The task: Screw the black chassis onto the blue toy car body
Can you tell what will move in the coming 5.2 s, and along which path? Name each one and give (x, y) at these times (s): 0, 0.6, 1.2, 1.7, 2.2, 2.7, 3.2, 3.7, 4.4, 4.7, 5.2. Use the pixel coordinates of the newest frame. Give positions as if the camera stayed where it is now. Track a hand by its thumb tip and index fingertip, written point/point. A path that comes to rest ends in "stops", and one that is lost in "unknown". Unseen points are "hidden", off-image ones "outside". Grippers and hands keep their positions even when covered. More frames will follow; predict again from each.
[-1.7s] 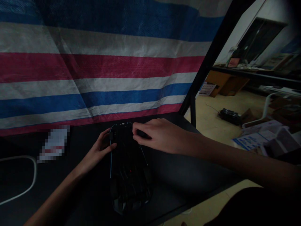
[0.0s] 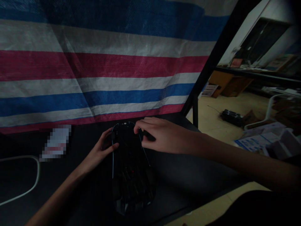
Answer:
left hand: (119, 142)/(115, 129) (119, 142)/(116, 129) (119, 142)/(116, 128) (119, 142)/(116, 129) (119, 142)/(116, 129) (119, 142)/(116, 129) (119, 142)/(116, 129) (119, 142)/(116, 129) (118, 142)/(116, 128) (120, 142)/(117, 129) (140, 153)/(141, 143)

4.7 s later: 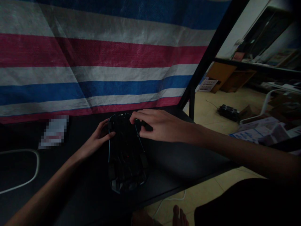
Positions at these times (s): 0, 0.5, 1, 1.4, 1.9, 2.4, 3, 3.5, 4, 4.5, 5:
black-handled screwdriver: (142, 125) (140, 121) (142, 122) (144, 119) (145, 122) (145, 122) (145, 123) (144, 123) (143, 123) (144, 123) (143, 119)
left hand: (115, 131)/(113, 119) (134, 141)/(136, 132) (139, 139)/(138, 133) stops
right hand: (142, 128)/(134, 125) (138, 128)/(135, 125) (139, 124)/(138, 125) (141, 126)/(139, 125) (141, 126)/(139, 125) (141, 127)/(140, 124) (142, 126)/(139, 124) (140, 126)/(136, 123) (143, 128)/(138, 125) (148, 125)/(142, 127) (145, 123)/(141, 123)

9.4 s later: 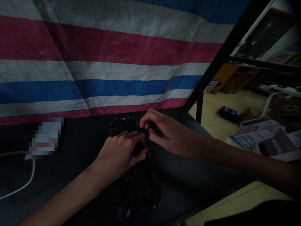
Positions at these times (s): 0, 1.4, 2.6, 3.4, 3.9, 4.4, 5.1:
right hand: (151, 133)/(143, 130) (149, 136)/(147, 135) (150, 135)/(147, 135) (151, 135)/(146, 135) (149, 135)/(144, 132) (150, 134)/(145, 133) (147, 129)/(148, 131)

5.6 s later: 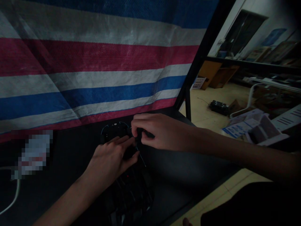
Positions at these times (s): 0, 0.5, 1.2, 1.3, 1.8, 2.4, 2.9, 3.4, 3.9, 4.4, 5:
black-handled screwdriver: (142, 133) (142, 132) (154, 129) (151, 136) (147, 148) (146, 150) (146, 150) (147, 150) (157, 130) (156, 128) (112, 130)
left hand: (137, 153)/(135, 145) (137, 153)/(135, 147) (135, 154)/(136, 151) (136, 155)/(137, 153) (137, 152)/(134, 150) (137, 148)/(133, 151) (138, 147)/(136, 146) (139, 144)/(136, 147) (149, 139)/(148, 143) (110, 133)/(110, 124) (102, 155)/(100, 130)
right hand: (144, 135)/(138, 140) (147, 140)/(137, 142) (157, 134)/(150, 124) (154, 139)/(146, 129) (148, 147)/(134, 138) (146, 148)/(132, 139) (146, 148)/(132, 138) (147, 148)/(133, 139) (160, 132)/(151, 123) (158, 128)/(154, 119) (111, 133)/(110, 129)

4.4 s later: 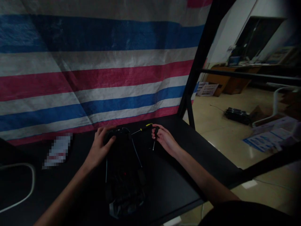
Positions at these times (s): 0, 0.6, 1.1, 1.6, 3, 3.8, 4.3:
black-handled screwdriver: (156, 134) (115, 133) (102, 145) (100, 147) (103, 145) (104, 146) (100, 146)
left hand: (115, 136)/(116, 129) (108, 154)/(108, 134) (107, 155)/(107, 135) (107, 156)/(108, 137) stops
right hand: (157, 134)/(154, 126) (114, 134)/(113, 132) (99, 149)/(100, 149) (95, 153)/(97, 151) (98, 151)/(100, 149) (100, 151)/(100, 148) (95, 152)/(94, 150)

